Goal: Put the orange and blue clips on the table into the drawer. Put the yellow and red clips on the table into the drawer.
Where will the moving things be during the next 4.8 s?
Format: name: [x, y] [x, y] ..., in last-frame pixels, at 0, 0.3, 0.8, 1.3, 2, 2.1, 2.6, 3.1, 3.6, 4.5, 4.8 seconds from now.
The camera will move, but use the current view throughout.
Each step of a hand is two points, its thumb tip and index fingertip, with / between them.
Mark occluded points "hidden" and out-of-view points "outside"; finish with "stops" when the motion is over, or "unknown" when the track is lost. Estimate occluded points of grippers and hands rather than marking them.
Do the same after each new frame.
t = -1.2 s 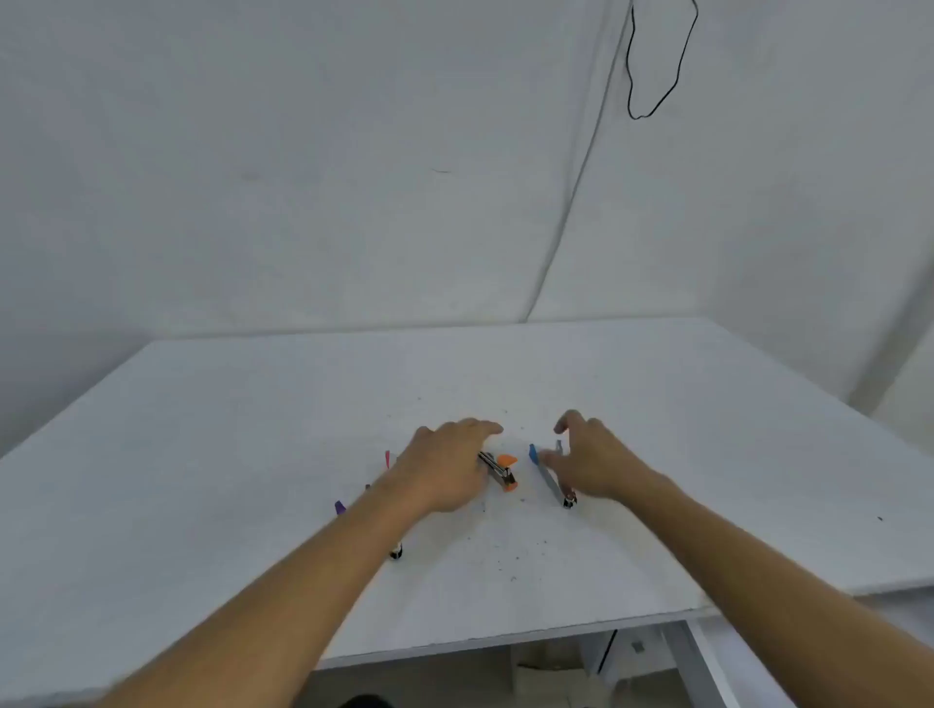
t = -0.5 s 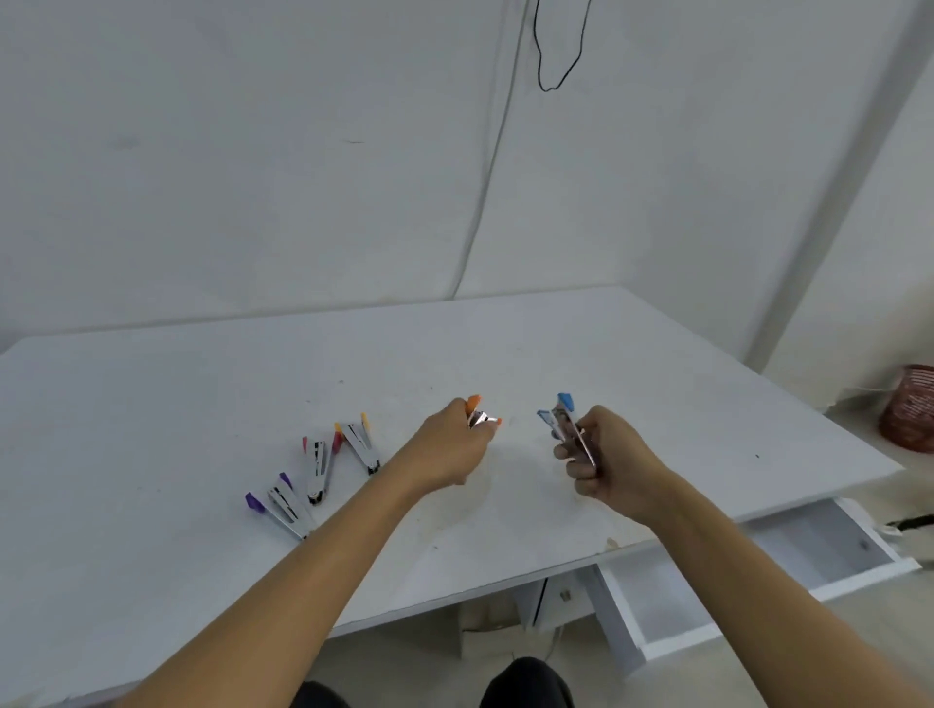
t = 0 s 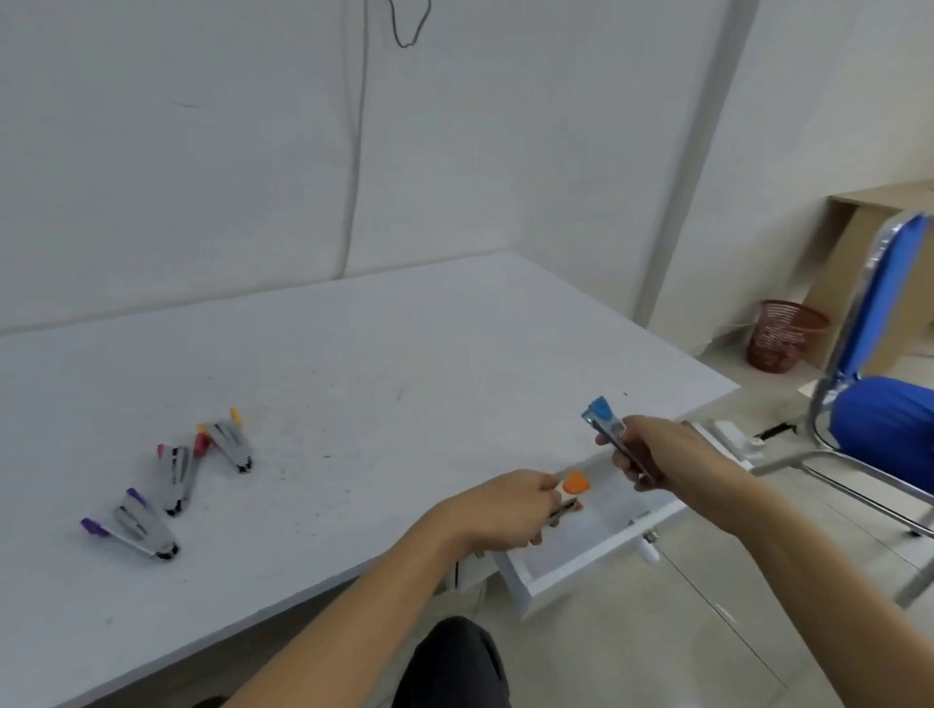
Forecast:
orange-tipped metal clip: [566, 498] [586, 515] [558, 519] [546, 519] stops
blue-tipped metal clip: [616, 435] [652, 482] [588, 482] [583, 507] stops
yellow-tipped metal clip: [231, 442] [231, 442] [231, 442] [231, 442] [231, 442] [231, 442] [261, 437] [433, 399] [703, 467] [650, 470] [640, 483]
red-tipped metal clip: [180, 476] [180, 476] [180, 476] [180, 476] [180, 476] [180, 476] [223, 448] [348, 437] [646, 494] [619, 463] [628, 473]
left hand: [564, 489]/[568, 514] [577, 521]/[576, 517] [548, 516]/[558, 513] [555, 550]/[547, 511] [180, 495]/[174, 471] [164, 480]/[128, 460] [193, 455]/[184, 450] [351, 441]/[342, 452] [651, 502]/[657, 496] [621, 489]/[630, 488] [626, 492]/[638, 452]
right hand: [618, 442]/[596, 452] [663, 493]/[665, 498] [612, 489]/[608, 482] [601, 486]/[589, 489] [291, 461]/[294, 446] [250, 462]/[270, 439] [281, 447]/[291, 445] [446, 407]/[442, 431] [709, 478]/[711, 494] [683, 465]/[669, 467] [685, 460]/[662, 460]

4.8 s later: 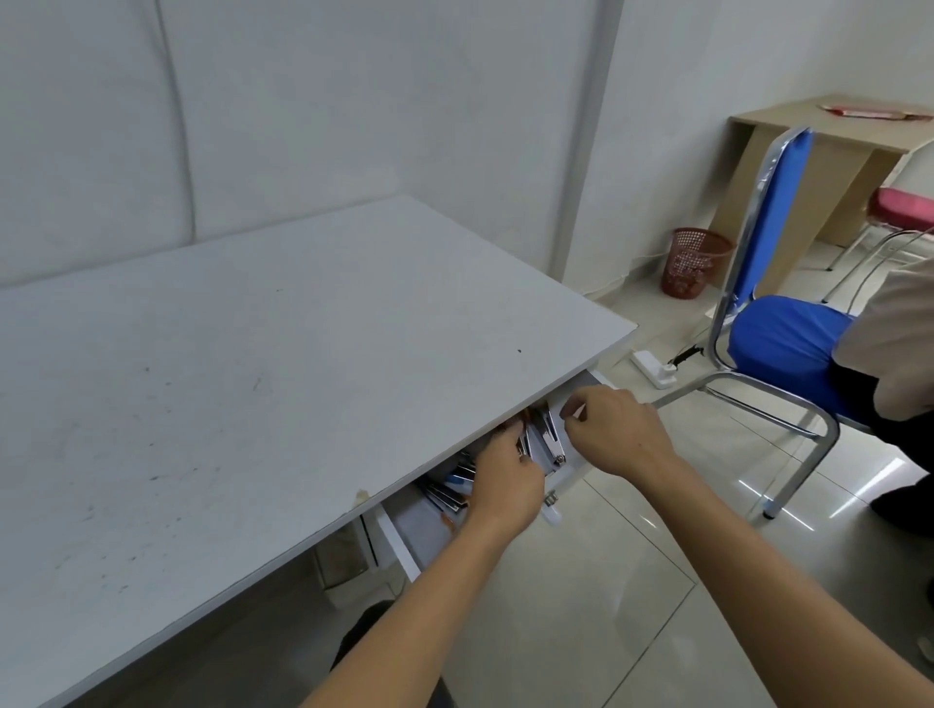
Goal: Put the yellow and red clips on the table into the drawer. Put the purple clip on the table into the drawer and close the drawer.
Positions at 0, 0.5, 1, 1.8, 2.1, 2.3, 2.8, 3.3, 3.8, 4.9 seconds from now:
red-tipped metal clip: [524, 439] [518, 451] [512, 464] [512, 464] [512, 464] [512, 464] [512, 464] [512, 464] [512, 464] hidden
purple-tipped metal clip: outside outside [4, 565] [177, 491] [446, 462] [554, 438] [558, 407] [547, 408] [556, 425] hidden
white desk drawer: [504, 474] [504, 474] [504, 474] [504, 474] [504, 474] [504, 474] [504, 474] [504, 474] [504, 474] [440, 493]
left hand: [519, 463]/[533, 416] [354, 469]/[363, 433] outside [39, 581]/[40, 542] [373, 484]/[381, 450] [476, 446]/[488, 419] [520, 408]/[536, 387] [516, 408]/[536, 399] [519, 415]/[535, 390] [420, 393]/[439, 373]
right hand: [581, 417]/[560, 419] [403, 415]/[392, 423] outside [127, 497]/[126, 472] [448, 454]/[414, 437] [562, 433]/[537, 430] [566, 408]/[568, 399] [539, 424]/[547, 414] [598, 456]/[610, 408] [439, 445]/[446, 422]

